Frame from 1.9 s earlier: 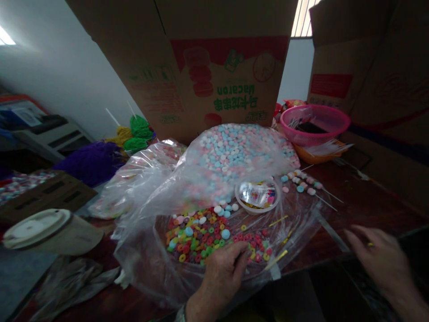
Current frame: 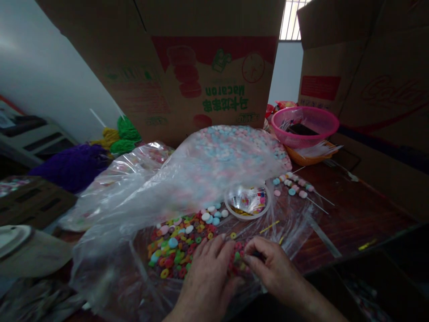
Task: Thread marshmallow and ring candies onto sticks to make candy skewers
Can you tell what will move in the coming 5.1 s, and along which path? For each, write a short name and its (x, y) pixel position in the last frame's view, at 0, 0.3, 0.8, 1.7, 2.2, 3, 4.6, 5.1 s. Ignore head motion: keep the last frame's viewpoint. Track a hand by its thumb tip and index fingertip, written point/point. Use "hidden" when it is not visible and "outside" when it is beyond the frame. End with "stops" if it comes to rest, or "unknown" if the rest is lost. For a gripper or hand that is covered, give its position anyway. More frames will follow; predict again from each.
pink and white candy skewer: (296, 189) (296, 189) (289, 202) (271, 240) (259, 258) (221, 274) hidden (203, 265)
clear printed candy wrapper: (242, 259) (245, 259) (236, 243) (235, 250) (250, 260) (245, 267) hidden (212, 256)
left hand: (238, 274)/(240, 249) (248, 263)/(242, 275) (218, 250)/(224, 256) (215, 253)/(215, 269) (238, 266)/(236, 261) (250, 277)/(242, 277) (231, 315)/(230, 321) (215, 261)/(220, 264)
right hand: (245, 259)/(246, 265) (250, 248)/(259, 265) unknown

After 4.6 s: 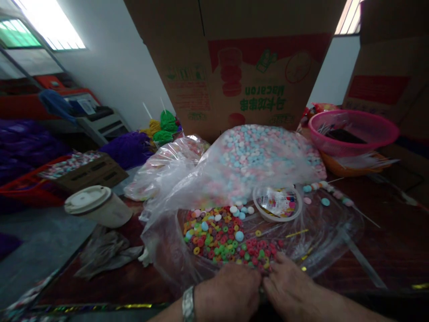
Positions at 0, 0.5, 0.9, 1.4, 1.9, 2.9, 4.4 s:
pink and white candy skewer: hidden (236, 248) (224, 266) (238, 265) (236, 252) (228, 244) (228, 259)
clear printed candy wrapper: hidden (243, 243) (228, 251) (241, 248) (237, 238) (230, 231) (232, 242)
gold twist tie: hidden (268, 208) (268, 217) (268, 230) (261, 236) (256, 233) (248, 229)
left hand: (258, 301)/(257, 306) (247, 248)/(250, 252) (234, 246)/(232, 251) (245, 243)/(247, 244) (243, 230)/(245, 229) (234, 223)/(236, 222) (237, 234)/(236, 234)
right hand: (267, 293)/(263, 291) (265, 213)/(269, 222) unknown

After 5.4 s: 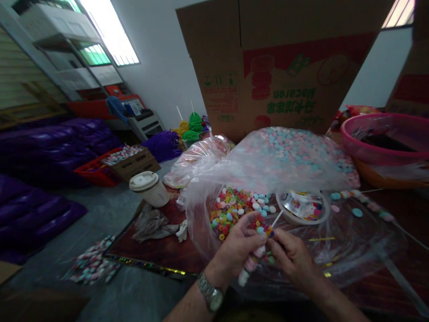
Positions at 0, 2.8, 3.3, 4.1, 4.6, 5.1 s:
pink, green and blue candy skewer: (373, 206) (370, 211) (353, 221) (368, 222) stops
clear printed candy wrapper: hidden hidden (305, 200) (307, 192) (308, 179) (292, 225)
left hand: (268, 237)/(264, 220) (255, 230)/(257, 232) (299, 206)/(299, 195) (299, 193)/(300, 192) (296, 180)/(304, 177) (290, 223)/(285, 229)
right hand: (267, 239)/(269, 250) (394, 235)/(391, 243) (369, 245)/(361, 245) (312, 195)/(309, 199) (314, 187)/(307, 185) (299, 226)/(297, 231)

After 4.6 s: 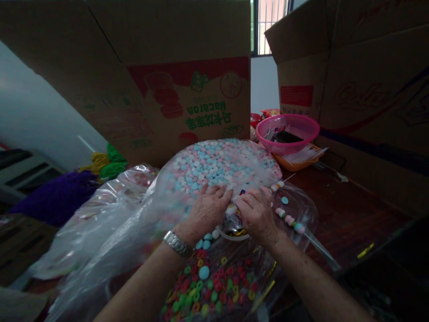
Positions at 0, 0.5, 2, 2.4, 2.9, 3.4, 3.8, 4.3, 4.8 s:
pink, green and blue candy skewer: (290, 220) (290, 220) (302, 220) (266, 285) (268, 298) outside outside outside outside
clear printed candy wrapper: (235, 199) (222, 269) (219, 298) (222, 299) (229, 310) outside outside outside outside
left hand: (225, 203)/(233, 196) (220, 267)/(218, 277) (195, 315)/(208, 311) (197, 320)/(209, 321) (204, 317)/outside outside outside outside outside
right hand: (240, 206)/(235, 205) (227, 269)/(226, 276) (328, 247)/(323, 246) (315, 293)/(294, 284) (317, 296)/(296, 293) outside (249, 319)/outside outside outside

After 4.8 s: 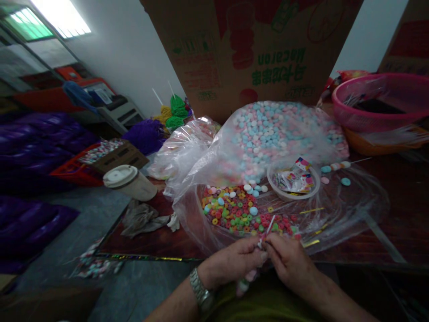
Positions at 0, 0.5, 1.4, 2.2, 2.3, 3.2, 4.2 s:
pink, green and blue candy skewer: (251, 272) (245, 264) (236, 252) (236, 252) (237, 253) (235, 240) (240, 267)
clear printed candy wrapper: (257, 255) (270, 254) (239, 238) (239, 240) (239, 241) (236, 230) (247, 254)
gold twist tie: hidden hidden (270, 210) (267, 217) (266, 217) (274, 213) (254, 235)
left hand: (270, 255)/(267, 263) (273, 268)/(267, 277) (245, 229)/(242, 231) (245, 228)/(243, 232) (245, 228)/(243, 232) (242, 217)/(242, 220) (251, 242)/(252, 228)
right hand: (266, 242)/(267, 254) (277, 263)/(271, 268) (277, 220)/(271, 219) (269, 228)/(271, 229) (270, 221)/(272, 226) (268, 219)/(271, 225) (251, 243)/(263, 256)

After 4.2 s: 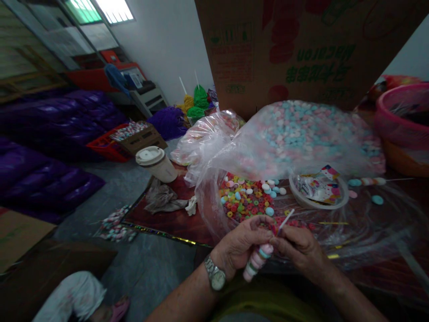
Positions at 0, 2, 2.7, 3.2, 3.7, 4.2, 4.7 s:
blue, white and orange candy skewer: (367, 182) (367, 182) (367, 182) (367, 182) (371, 176) (336, 232) (335, 232)
clear printed candy wrapper: hidden (327, 170) (303, 235) (305, 222) (288, 204) (292, 222) (294, 225)
left hand: (273, 239)/(272, 225) (289, 229)/(292, 231) (321, 244)/(313, 244) unknown
right hand: (272, 240)/(283, 255) (357, 185)/(365, 178) (322, 244)/(309, 230) (328, 213)/(325, 232) (395, 179)/(391, 186) (408, 253)/(388, 226) (413, 255)/(372, 232)

